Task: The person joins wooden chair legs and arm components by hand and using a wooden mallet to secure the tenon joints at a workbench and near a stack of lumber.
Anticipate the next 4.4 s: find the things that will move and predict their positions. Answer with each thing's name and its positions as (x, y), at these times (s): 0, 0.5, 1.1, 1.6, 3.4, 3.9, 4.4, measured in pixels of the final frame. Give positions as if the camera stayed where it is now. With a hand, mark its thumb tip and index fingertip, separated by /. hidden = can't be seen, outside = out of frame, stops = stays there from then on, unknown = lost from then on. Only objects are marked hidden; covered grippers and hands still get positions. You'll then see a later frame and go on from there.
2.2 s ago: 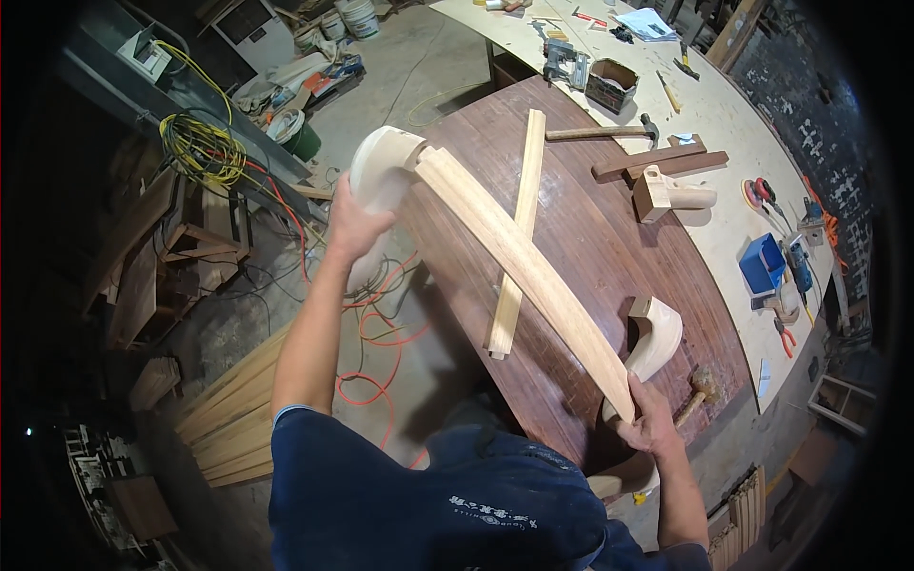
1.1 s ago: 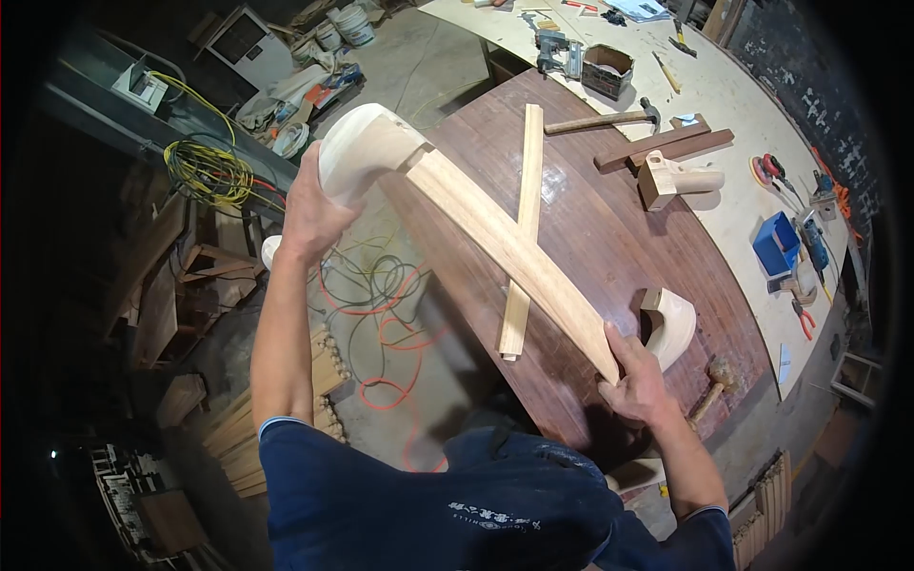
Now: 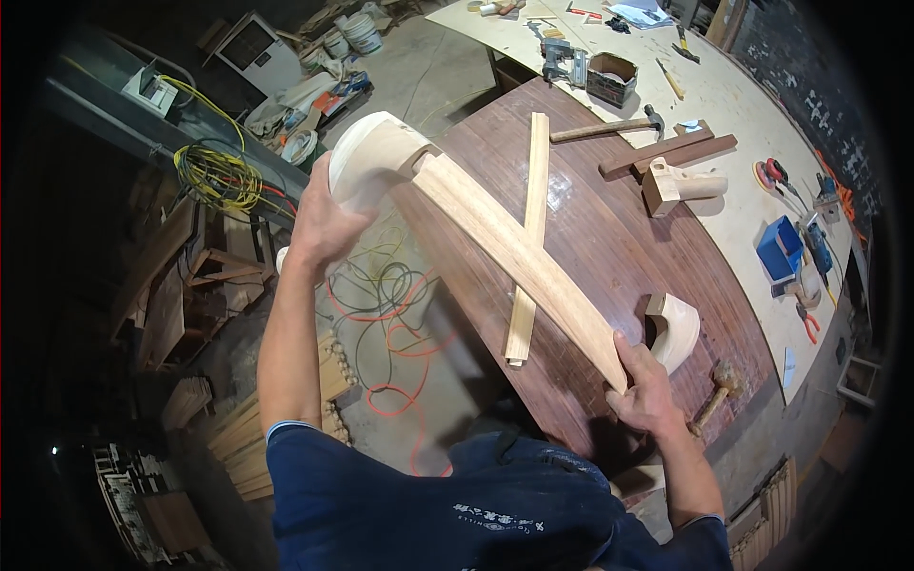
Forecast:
long curved wooden rail with attached leg: (526, 261) (530, 260) (539, 250) (538, 249) (714, 422) (753, 461) hidden
curved wooden chair leg: (357, 168) (358, 169) (348, 157) (357, 148) hidden hidden hidden
amber-headed mallet with wooden handle: (720, 393) (720, 393) (720, 393) (720, 393) (720, 393) (720, 393) (682, 389)
left hand: (373, 205)/(346, 152) (377, 211)/(344, 155) (364, 199)/(332, 136) (368, 197)/(340, 128) unknown
right hand: (614, 392)/(616, 334) (617, 393)/(619, 335) (623, 392)/(629, 332) (625, 393)/(629, 333) (695, 408)/(753, 353) (698, 484)/(766, 473) (672, 417)/(683, 407)

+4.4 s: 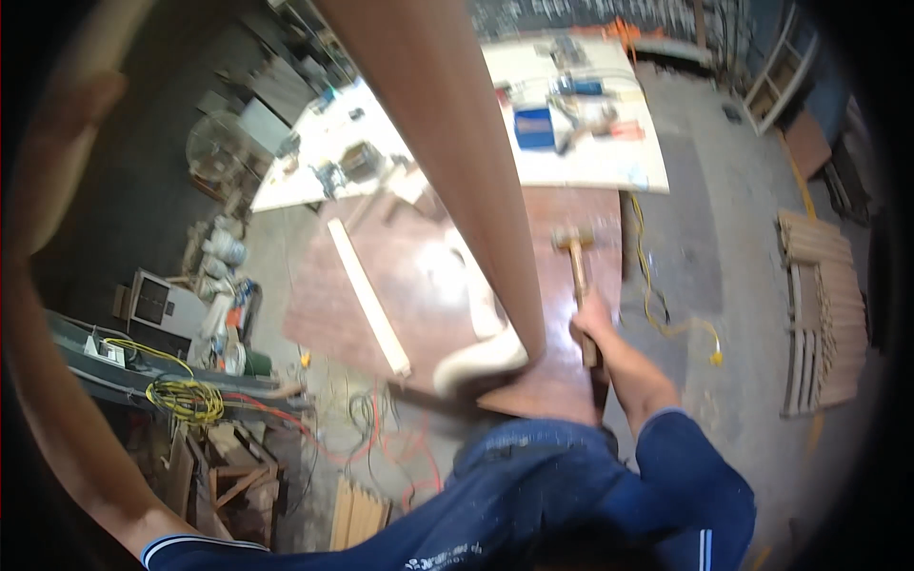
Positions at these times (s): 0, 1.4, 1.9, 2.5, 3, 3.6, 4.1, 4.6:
long curved wooden rail with attached leg: hidden (375, 223) (358, 206) (374, 221) (406, 225) (413, 236) (457, 217) (445, 208)
curved wooden chair leg: hidden outside outside (188, 37) (147, 94) (107, 187) (126, 129) (144, 97)
amber-headed mallet with wooden handle: (580, 278) hidden hidden hidden outside hidden outside outside

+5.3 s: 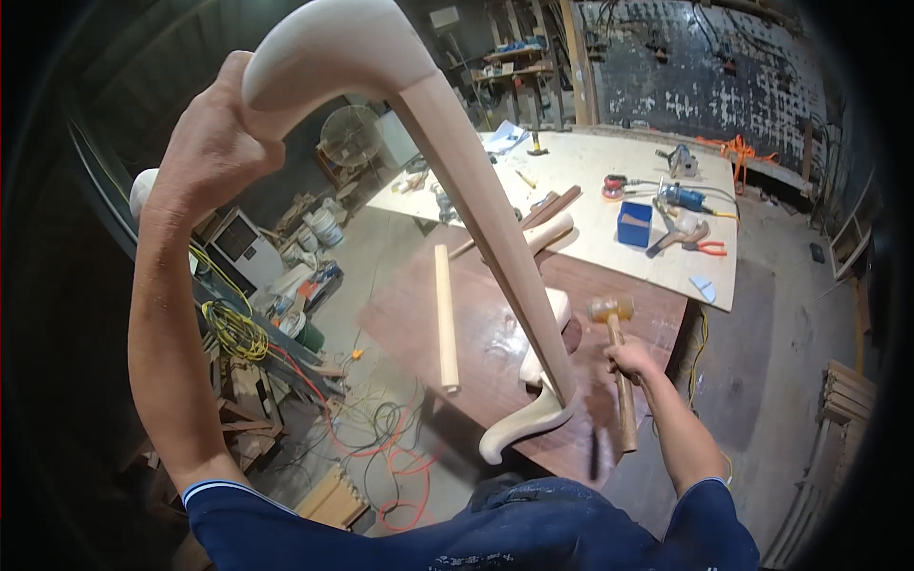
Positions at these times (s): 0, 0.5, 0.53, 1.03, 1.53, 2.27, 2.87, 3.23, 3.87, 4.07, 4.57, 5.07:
long curved wooden rail with attached leg: (500, 240) (451, 249) (449, 248) (431, 285) (481, 285) (492, 286) (489, 277) (490, 269) (506, 263) stops
curved wooden chair leg: (286, 79) (245, 119) (248, 122) (321, 209) (375, 266) (401, 287) (395, 268) stops
pale wooden rail with tenon ends: (446, 318) (446, 318) (446, 318) (446, 318) (446, 318) (446, 318) (446, 318) (451, 313) (461, 316) (471, 331) (483, 386) (367, 273)
amber-headed mallet with wooden handle: (618, 350) (607, 375) stops
left hand: (272, 141)/(273, 75) (260, 187)/(255, 150) (264, 188)/(258, 152) (319, 241)/(310, 219) (389, 276)/(384, 264) (404, 284)/(397, 276) (414, 301)/(398, 306) (471, 359)/(448, 346) (494, 374)/(490, 369) (492, 356)/(493, 362) (474, 365)/(489, 370) (377, 299)/(378, 297)
right hand: (608, 352)/(613, 353) (583, 381)/(594, 364) (572, 381)/(585, 362) (502, 391)/(521, 373) (560, 313)/(572, 294) (572, 291)/(579, 271) (560, 281)/(568, 254) (544, 278)/(544, 249) (472, 387)/(495, 376) (488, 409)/(502, 394) (534, 402)/(562, 397) (552, 342)/(570, 332)

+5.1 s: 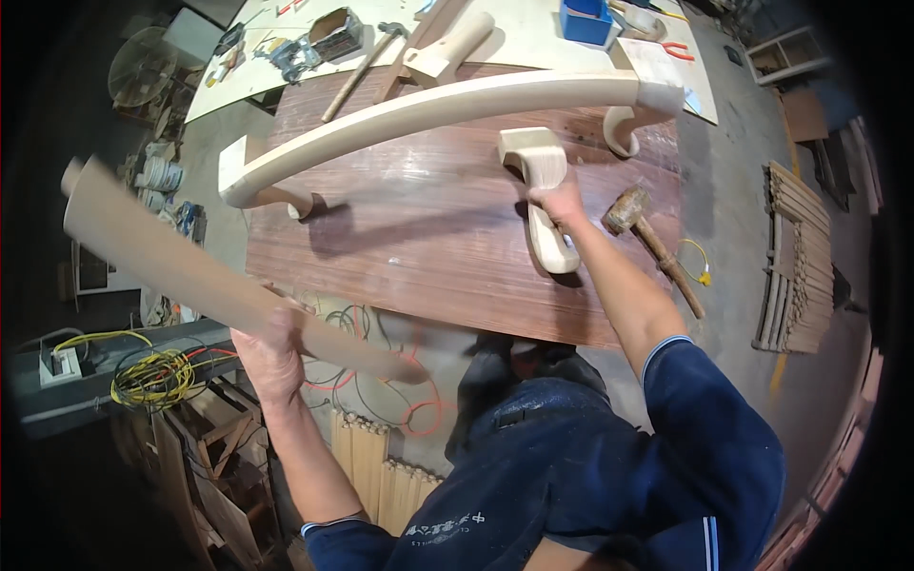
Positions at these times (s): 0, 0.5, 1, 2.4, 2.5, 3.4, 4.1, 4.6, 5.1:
pale wooden rail with tenon ends: (236, 297) (463, 276) (492, 277) (435, 263) (444, 259) (528, 258) (514, 263) (511, 275) (514, 295)
curved wooden chair leg: (544, 193) (622, 257) (667, 261) (685, 293) (695, 296) (724, 300) (741, 311) stops
left hand: (282, 307)/(276, 290) (444, 320)/(430, 293) (471, 327)/(458, 289) (476, 263)/(469, 237) (474, 265)/(472, 236) (500, 275)/(568, 217) (488, 283)/(575, 211) (488, 307)/(577, 218) (501, 324)/(588, 233)
right hand: (531, 190)/(544, 168) (614, 276)/(621, 223) (648, 291)/(673, 223) (706, 314)/(685, 260) (715, 316)/(695, 261) (754, 311)/(734, 237) (764, 319)/(756, 238) (770, 322)/(761, 239) (774, 331)/(766, 251)

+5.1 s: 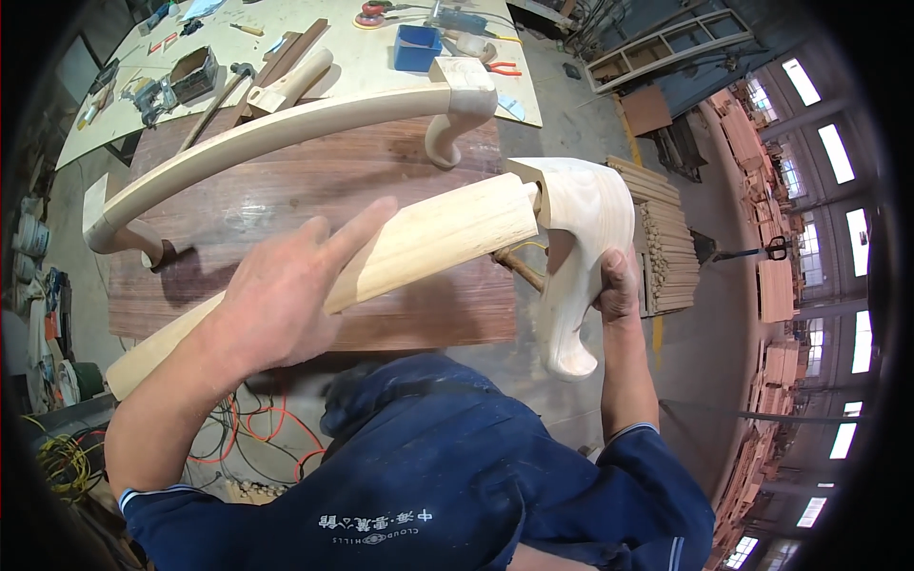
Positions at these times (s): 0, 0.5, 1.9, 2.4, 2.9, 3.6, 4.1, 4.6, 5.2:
pale wooden rail with tenon ends: (336, 274) (346, 274) (358, 286) (351, 280) (306, 263) (252, 172) (396, 83) (518, 84) (540, 220)
curved wooden chair leg: (578, 257) (583, 256) (581, 276) (558, 277) (514, 257) (392, 265) (409, 268) (372, 276) (315, 241)
left hand: (329, 303)/(388, 198) (330, 305)/(392, 205) (335, 322)/(398, 224) (314, 318)/(375, 227) (290, 264)/(363, 207) (457, 208)/(420, 93) (454, 183)/(452, 149) (413, 214)/(388, 152) (261, 101)/(258, 72)
right hand: (612, 257)/(590, 204) (616, 257)/(589, 209) (599, 283)/(586, 205) (570, 293)/(577, 201) (518, 297)/(543, 197) (388, 244)/(366, 236) (419, 238)/(412, 199) (404, 250)/(405, 222) (450, 233)/(493, 200)

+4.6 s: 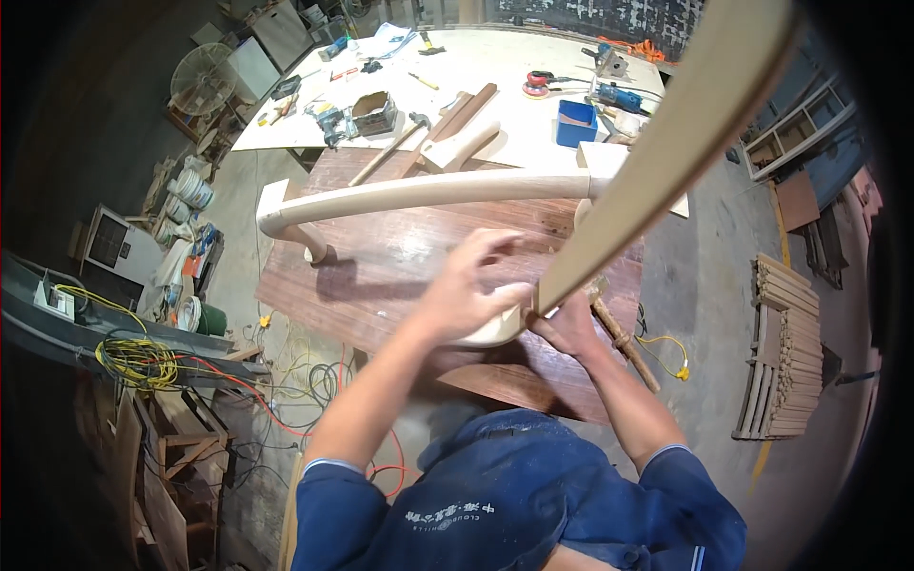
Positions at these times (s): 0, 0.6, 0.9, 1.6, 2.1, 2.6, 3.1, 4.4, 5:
pale wooden rail with tenon ends: (643, 178) (627, 311) (632, 342) (645, 303) (596, 173) (571, 247) (574, 273) (472, 238) (276, 293)
curved wooden chair leg: (493, 328) (452, 287) (464, 271) (449, 259) (396, 355) (411, 353) (405, 322) (402, 351) (385, 414)
curved wooden chair leg: (457, 148) (456, 136) (466, 141) (466, 59) (304, 46) (356, 280) (380, 284) (312, 326) (186, 345)
left hand: (527, 285)/(517, 231) (433, 157)/(432, 130) (455, 175)/(447, 141) (422, 70)/(458, 80) (322, 162)/(360, 56) (393, 308)/(374, 265) (400, 304)/(377, 277) (308, 343)/(336, 322) (185, 354)/(202, 316)
right hand: (525, 314)/(532, 291) (555, 307)/(597, 287) (560, 321)/(609, 313) (530, 312)/(606, 265) (521, 212)/(600, 130) (556, 217)/(626, 144) (617, 223)/(660, 138) (459, 178)/(465, 120) (305, 322)/(273, 272)

